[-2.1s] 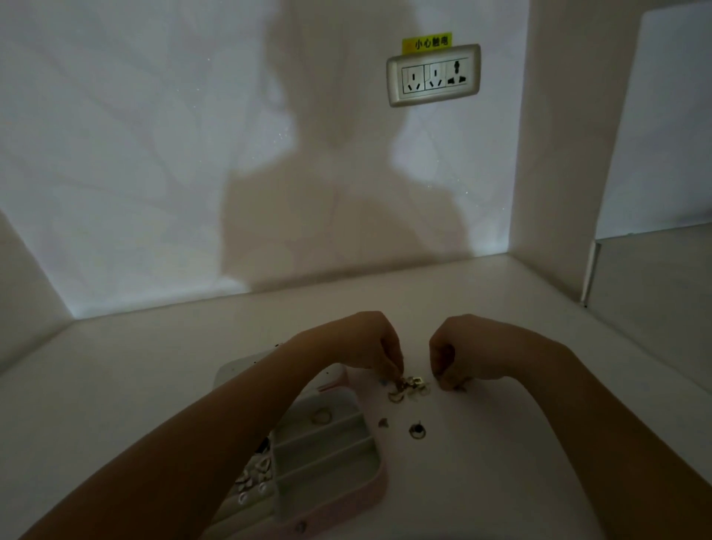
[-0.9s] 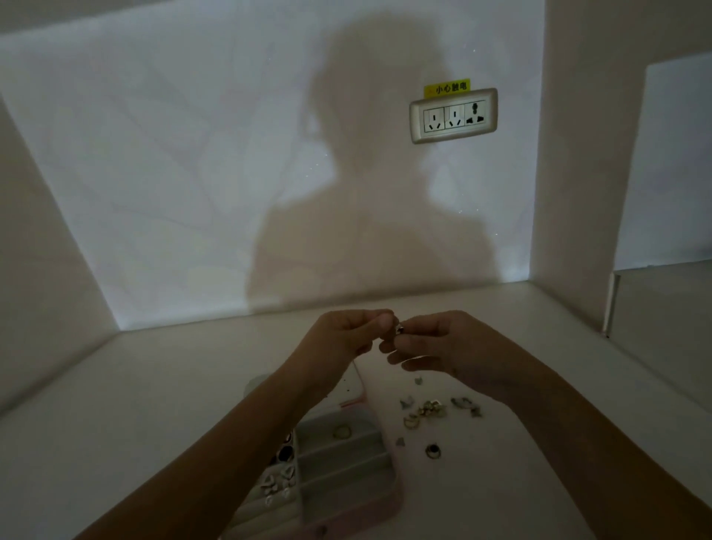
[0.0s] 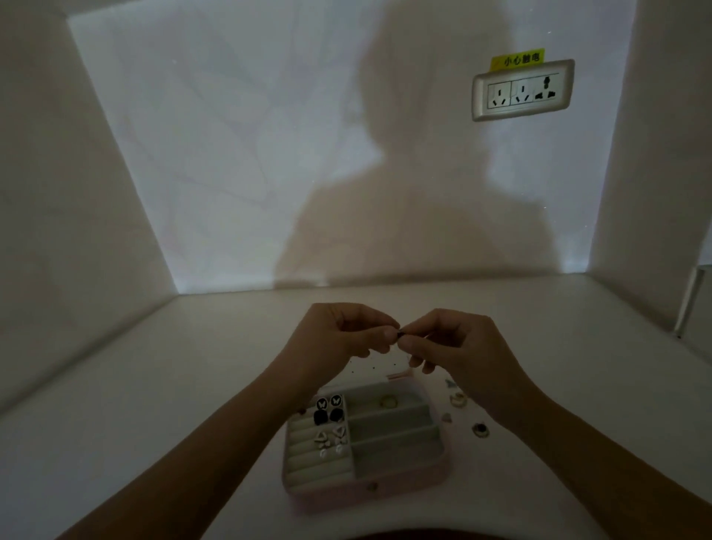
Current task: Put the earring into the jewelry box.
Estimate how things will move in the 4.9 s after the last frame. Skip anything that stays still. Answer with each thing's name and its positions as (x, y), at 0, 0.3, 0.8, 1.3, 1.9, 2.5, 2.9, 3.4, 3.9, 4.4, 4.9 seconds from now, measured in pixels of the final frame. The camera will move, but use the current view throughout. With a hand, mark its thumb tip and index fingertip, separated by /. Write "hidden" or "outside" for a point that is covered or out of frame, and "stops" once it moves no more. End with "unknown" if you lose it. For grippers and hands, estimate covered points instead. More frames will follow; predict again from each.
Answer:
small black stud earring: (399, 334) (322, 389) (296, 410) (294, 424) stops
gold hoop earring: (457, 400) (457, 400) (457, 400) (457, 400) (457, 400) (457, 400) (457, 400) (457, 400) (457, 400) (472, 395) (471, 344)
left hand: (391, 329)/(398, 327) (320, 378)/(329, 380) (291, 408)/(302, 410) (299, 415)/(308, 407) (300, 413)/(288, 401) (384, 361)/(379, 348) (456, 385)/(470, 363) (496, 380)/(487, 374) (483, 388)/(492, 384) (489, 390)/(487, 385) (469, 339)/(476, 339)
right hand: (403, 341)/(401, 336) (377, 388)/(375, 368) (381, 387)/(376, 372) (383, 386)/(376, 375) (386, 387)/(377, 374) (439, 346)/(427, 344) (527, 421)/(507, 374) (528, 428)/(521, 400) (526, 428)/(520, 400) (528, 427)/(520, 401) (493, 346)/(490, 335)

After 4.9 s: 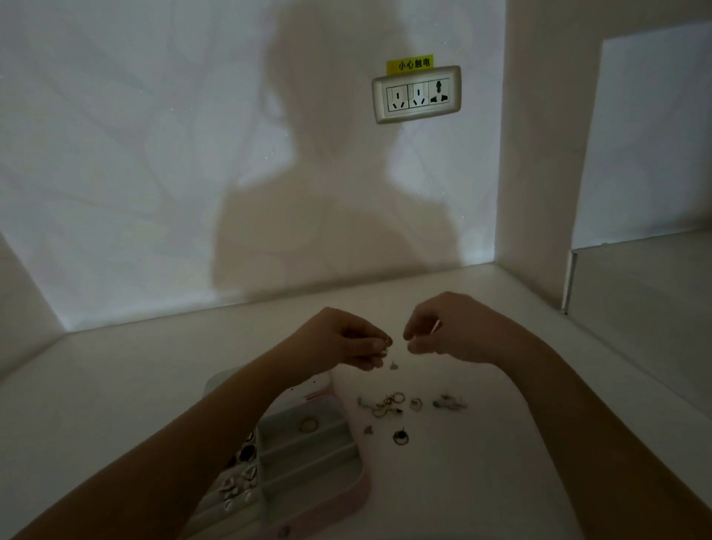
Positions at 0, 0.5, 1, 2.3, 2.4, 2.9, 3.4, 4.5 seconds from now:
gold hoop earring: (384, 351) (344, 351) (306, 362) (199, 494) (201, 494) (200, 490) (196, 506) (196, 501)
left hand: (383, 346)/(390, 344) (342, 361)/(337, 347) (319, 369)/(309, 357) (207, 488)/(207, 491) (207, 484)/(213, 481) (206, 483)/(212, 471) (209, 487)/(212, 482) (304, 390)/(305, 386)
right hand: (406, 349)/(404, 338) (350, 348)/(338, 338) (313, 370)/(318, 358) (315, 398)/(300, 400) (315, 398)/(301, 401) (313, 395)/(300, 401) (317, 393)/(300, 400) (392, 371)/(382, 367)

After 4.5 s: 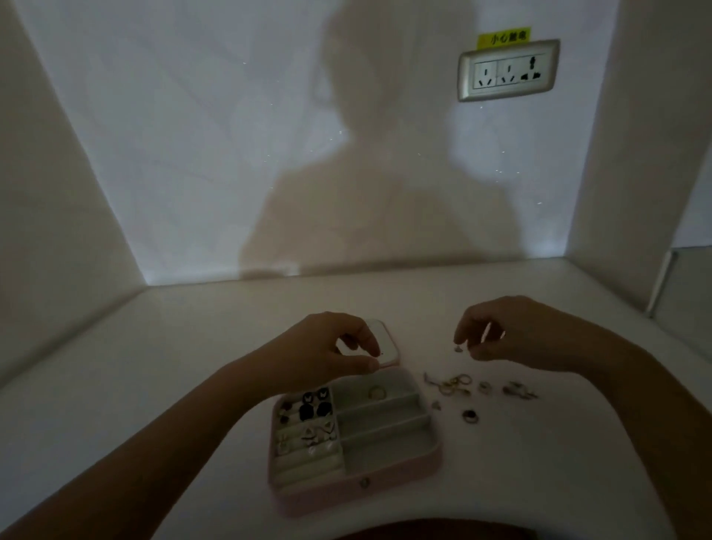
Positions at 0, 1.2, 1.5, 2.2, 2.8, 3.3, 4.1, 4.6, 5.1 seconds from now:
ring with black stone: (471, 416) (455, 406) (475, 405) (505, 403) stops
small dark stud earring: hidden hidden hidden hidden (458, 387) (459, 386) (447, 337) (373, 359) (280, 407)
left hand: (380, 359)/(381, 355) (358, 364)/(373, 366) (367, 365)/(379, 367) (456, 394)/(456, 375) (443, 364)/(453, 359) (443, 364)/(451, 358) (428, 341)/(441, 340) (302, 373)/(311, 371) (285, 411)/(279, 380)
right hand: (463, 352)/(453, 347) (443, 407)/(444, 402) (469, 407)/(465, 403) (504, 403)/(494, 401) (501, 405)/(494, 398) (463, 399)/(452, 379) (444, 348)/(438, 333) (369, 364)/(367, 353) (275, 405)/(263, 400)

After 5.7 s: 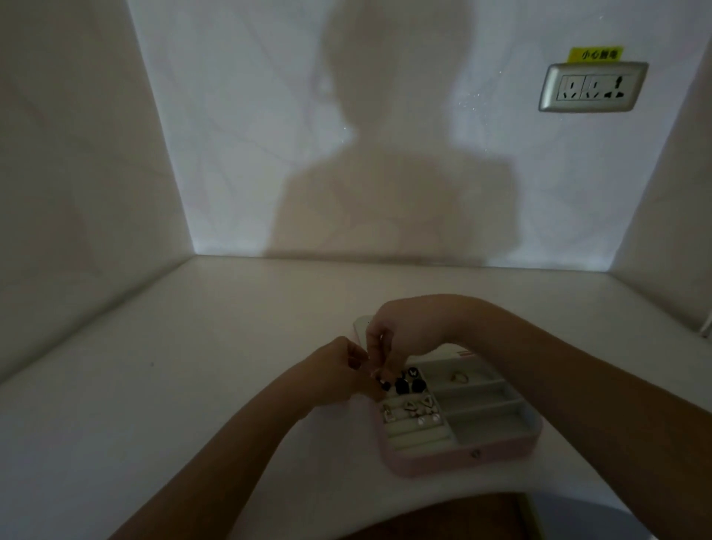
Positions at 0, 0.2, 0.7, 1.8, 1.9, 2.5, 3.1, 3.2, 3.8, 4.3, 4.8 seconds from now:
gold hoop earring: (388, 413) (388, 413) (388, 413) (388, 413) (388, 413) (388, 413) (385, 413) (385, 413) (388, 402) (380, 396) (382, 397)
small dark stud earring: (378, 379) (382, 379) (387, 384) (390, 384) (390, 384) (392, 389) hidden hidden hidden hidden hidden
left hand: (385, 393)/(373, 362) (386, 393)/(371, 359) (387, 388)/(372, 361) (378, 382)/(370, 360) (377, 382)/(371, 361) (381, 381)/(371, 359) (375, 390)/(374, 365) (376, 390)/(375, 366) (368, 393)/(370, 366) (378, 392)/(378, 375) (385, 401)/(391, 390)
right hand: (382, 378)/(377, 370) (387, 382)/(383, 370) (381, 381)/(371, 370) (382, 375)/(375, 370) (380, 377)/(374, 371) (379, 381)/(371, 373) (381, 409)/(387, 391) (380, 409)/(386, 393) (385, 403)/(383, 398) (378, 400)/(375, 392) (384, 381)/(390, 375)

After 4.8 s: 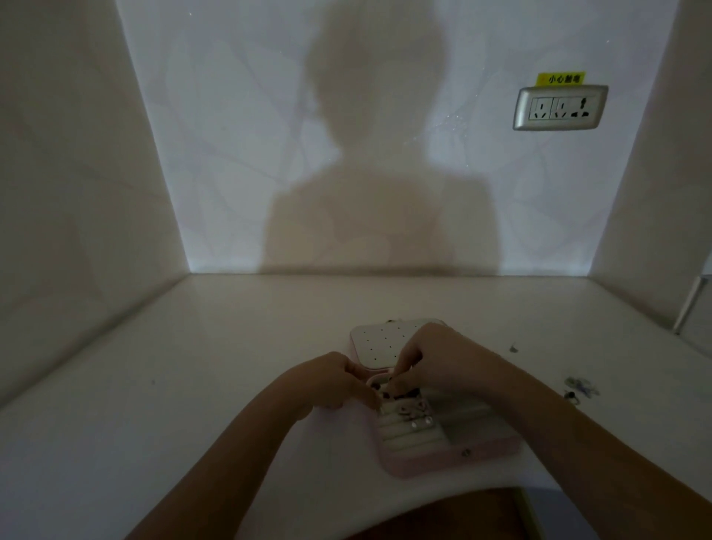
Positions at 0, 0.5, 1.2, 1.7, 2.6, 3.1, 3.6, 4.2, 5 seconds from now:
small gold curved earring: (494, 357) (494, 357) (494, 357) (492, 359) (489, 327) (464, 323) (400, 362) (390, 416) (385, 426)
left hand: (381, 407)/(386, 395) (397, 350)/(385, 338) (486, 346)/(498, 340) (492, 356)/(493, 352) (486, 326)/(483, 318) (465, 334)/(458, 319) (403, 376)/(403, 356) (395, 422)/(398, 407) (392, 418)/(387, 412)
right hand: (380, 387)/(385, 381) (491, 336)/(492, 338) (567, 371)/(550, 371) (538, 362)/(537, 366) (490, 324)/(483, 325) (472, 326)/(457, 321) (418, 345)/(419, 342) (422, 354)/(419, 353) (422, 356)/(418, 357)

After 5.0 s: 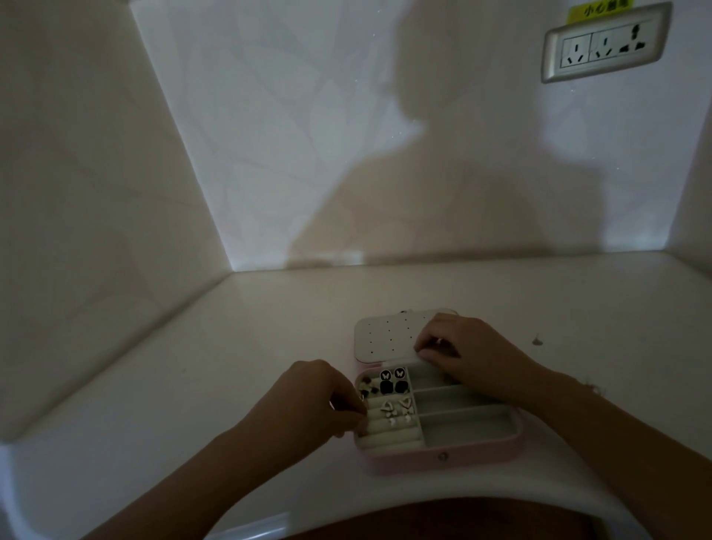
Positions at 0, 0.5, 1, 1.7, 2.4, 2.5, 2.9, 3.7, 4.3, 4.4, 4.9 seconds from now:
small silver earring: (509, 362) (509, 362) (509, 362) (509, 362) (511, 361) (516, 362) (514, 355) (470, 320) (393, 342) (380, 349) (360, 373)
silver stud earring: (588, 388) (588, 388) (588, 388) (588, 388) (601, 382) (592, 377) (573, 371) (469, 327) (400, 338) (391, 352) (378, 401)
left hand: (371, 415)/(370, 408) (364, 384)/(358, 392) (449, 345)/(455, 330) (517, 364)/(523, 356) (512, 367)/(521, 354) (516, 365)/(521, 354) (517, 354)/(519, 348) (470, 323)/(470, 317) (395, 336)/(398, 328) (381, 340)/(384, 334) (361, 374)/(367, 369)
right hand: (417, 350)/(414, 351) (420, 352)/(413, 348) (566, 354)/(534, 338) (604, 407)/(584, 377) (601, 395)/(600, 381) (591, 389)/(589, 377) (567, 384)/(560, 367) (460, 328)/(466, 333) (398, 337)/(386, 335) (395, 347)/(380, 344) (370, 403)/(364, 391)

